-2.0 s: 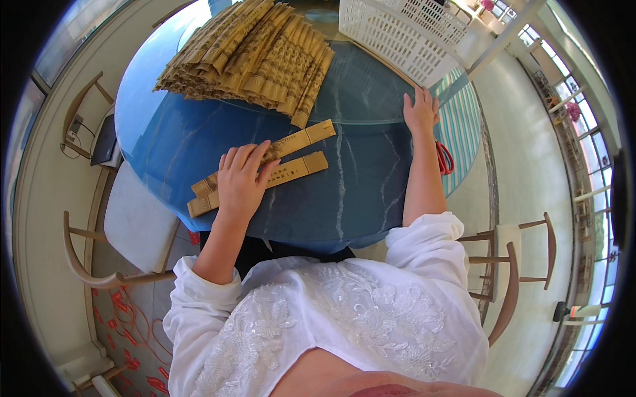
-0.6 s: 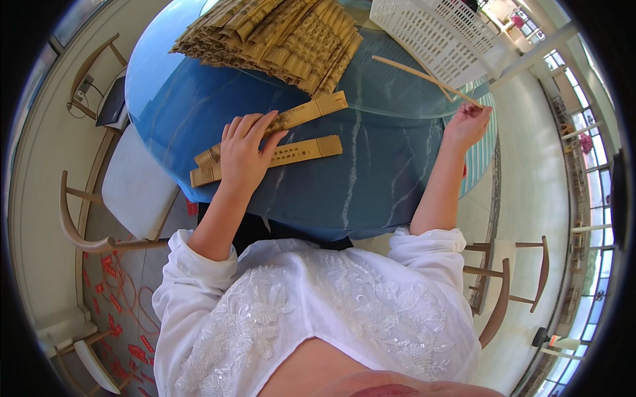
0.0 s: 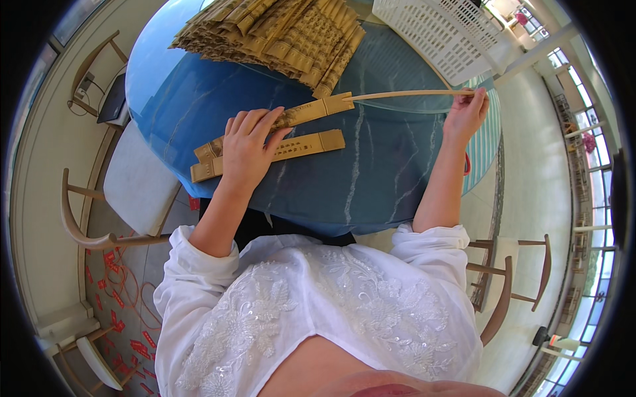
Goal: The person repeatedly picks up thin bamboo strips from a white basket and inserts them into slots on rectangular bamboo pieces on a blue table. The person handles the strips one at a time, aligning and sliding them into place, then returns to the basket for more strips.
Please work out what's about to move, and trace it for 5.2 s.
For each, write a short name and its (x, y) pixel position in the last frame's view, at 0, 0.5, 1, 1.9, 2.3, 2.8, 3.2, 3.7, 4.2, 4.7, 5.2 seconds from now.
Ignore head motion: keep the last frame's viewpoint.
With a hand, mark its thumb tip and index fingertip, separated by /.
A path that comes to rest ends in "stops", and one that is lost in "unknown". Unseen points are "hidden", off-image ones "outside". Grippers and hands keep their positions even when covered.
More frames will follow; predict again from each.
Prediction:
tan printed paper sleeve: (274, 121) (277, 121) (280, 120) (283, 130) (286, 126) (285, 124) (286, 122) outside outside outside hidden
thin bamboo strip: (412, 92) (364, 92) (360, 96) hidden hidden hidden hidden hidden hidden hidden hidden
thin bamboo strip: (424, 60) (424, 60) (424, 60) (424, 60) (424, 60) (424, 60) (424, 60) (416, 61) (416, 58) (411, 57) (412, 63)
left hand: (285, 130)/(279, 109) (286, 130)/(279, 109) (286, 130)/(279, 109) (291, 138)/(289, 115) (290, 136)/(287, 116) (291, 134)/(288, 113) (291, 132)/(286, 111) (243, 6)/outside outside outside (275, 166)/(277, 133)
right hand: (483, 90)/(476, 92) (402, 78)/(403, 86) (380, 87)/(370, 93) (362, 110)/(349, 112) (375, 92)/(361, 93) (432, 86)/(450, 82) (432, 89)/(445, 86) (427, 92)/(429, 90) (422, 93)/(424, 91) stops

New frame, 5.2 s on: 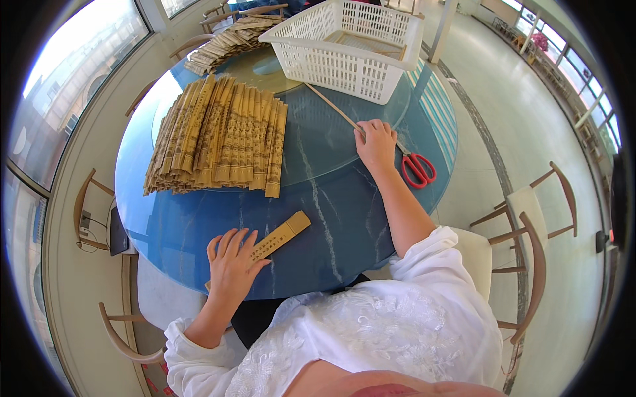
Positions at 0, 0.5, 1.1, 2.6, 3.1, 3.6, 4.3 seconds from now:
left hand: (265, 260)/(254, 235) (257, 263)/(251, 242) (259, 258)/(254, 242) (272, 260)/(265, 245) (279, 264)/(273, 247) (282, 268)/(275, 251) (278, 270)/(271, 252)
right hand: (357, 132)/(359, 125) (351, 134)/(353, 127) (355, 122)/(354, 112) (385, 61)/(389, 57) (344, 76)/(342, 77) (364, 83)/(360, 82) (402, 84)/(400, 83)

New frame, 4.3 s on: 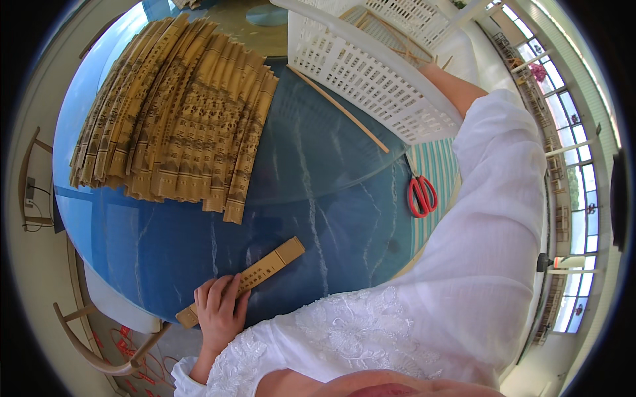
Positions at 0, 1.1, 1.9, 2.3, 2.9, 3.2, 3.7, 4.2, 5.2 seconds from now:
bunch of bamboo strips: (413, 58) (420, 57) (432, 59) (440, 32) (491, 99) (343, 74) (343, 97) (315, 84) (343, 105)
left hand: (245, 295)/(238, 276) (246, 292)/(237, 277) (240, 300)/(231, 283) (241, 298)/(233, 280) (251, 285)/(243, 270) stops
right hand: (414, 79)/(411, 76) (384, 63)/(382, 61) (376, 58)/(371, 50) (402, 26)/(392, 21) outside outside (279, 54)/(289, 43) (287, 78)/(291, 61) (378, 139)/(384, 134)

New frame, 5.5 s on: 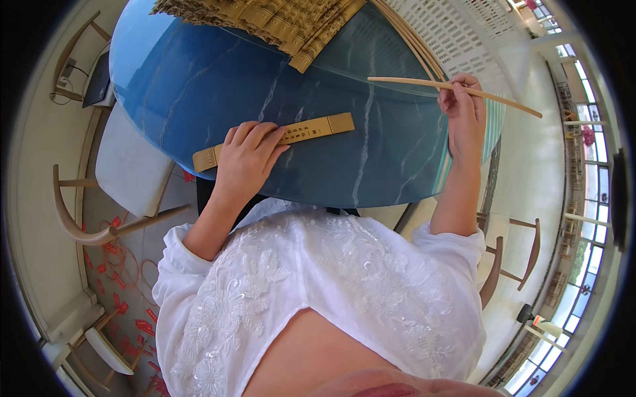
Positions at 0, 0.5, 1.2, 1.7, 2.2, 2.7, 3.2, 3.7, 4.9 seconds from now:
tan printed paper sleeve: (275, 137) (275, 137) (276, 135) (269, 128) (248, 142) (252, 142) (253, 141) (252, 141) (262, 120)
thin bamboo strip: (457, 88) (393, 72) (399, 73) (401, 71) (396, 78) (392, 85) (395, 86) (393, 88) (366, 101)
left hand: (282, 147)/(282, 129) (270, 149)/(271, 132) (263, 143)/(266, 130) (257, 129)/(253, 126) (231, 139)/(226, 139) (300, 140)/(301, 130) (312, 137)/(314, 126) (314, 130)/(312, 125) (316, 117)/(308, 90)
right hand: (455, 81)/(450, 78) (402, 68)/(392, 67) (408, 70)/(398, 68) (407, 67)/(397, 67) (409, 68)/(396, 73) (392, 70)/(384, 83) (393, 72)/(386, 85) (391, 74)/(385, 87) (354, 103)/(344, 100)

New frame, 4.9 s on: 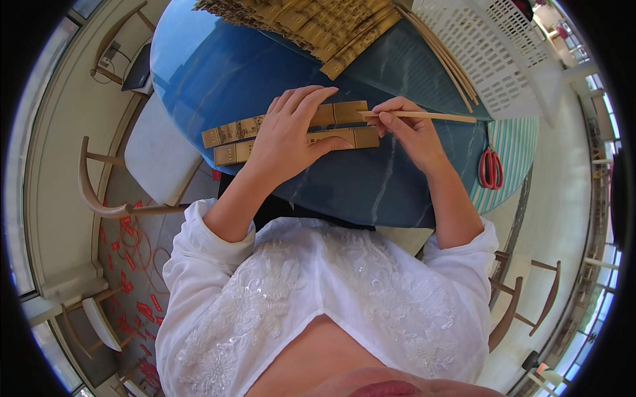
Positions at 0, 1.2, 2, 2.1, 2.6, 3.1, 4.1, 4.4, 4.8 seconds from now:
thin bamboo strip: (393, 114) (360, 122) hidden hidden hidden hidden hidden hidden hidden
thin bamboo strip: hidden hidden hidden hidden hidden (441, 55) (468, 38) (478, 129) (411, 194)
left hand: (340, 125)/(334, 96) (315, 132)/(317, 100) (322, 142)/(326, 111) (315, 138)/(319, 106) (317, 142)/(320, 108) stops
right hand: (380, 115)/(371, 112) (384, 121)/(360, 108) (374, 123)/(364, 115) (414, 88)/(412, 78) (465, 85)/(469, 78) (464, 87)/(468, 88) (506, 86)/(500, 85) (528, 106)/(517, 98) (410, 120)/(398, 125)

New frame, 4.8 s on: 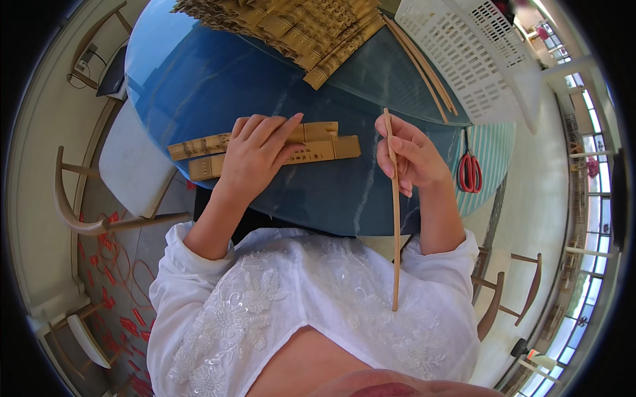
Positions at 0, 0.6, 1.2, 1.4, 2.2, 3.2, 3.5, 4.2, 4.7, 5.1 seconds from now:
tan printed paper sleeve: (255, 138) (253, 136) (251, 137) (252, 138) (253, 138) (251, 139) (282, 125) (310, 115) (311, 117) (325, 110)
thin bamboo strip: (396, 206) (454, 100) (424, 112) (413, 115) (371, 126) (339, 127) (373, 107) (398, 94) hidden hidden
right hand: (395, 132)/(382, 137) (453, 96)/(432, 84) (419, 107)/(405, 108) (400, 112)/(389, 115) (362, 121)/(346, 108) (350, 124)/(333, 116) (395, 95)/(371, 97) (418, 83)/(377, 82) (402, 93)/(374, 103) (409, 87)/(389, 93)

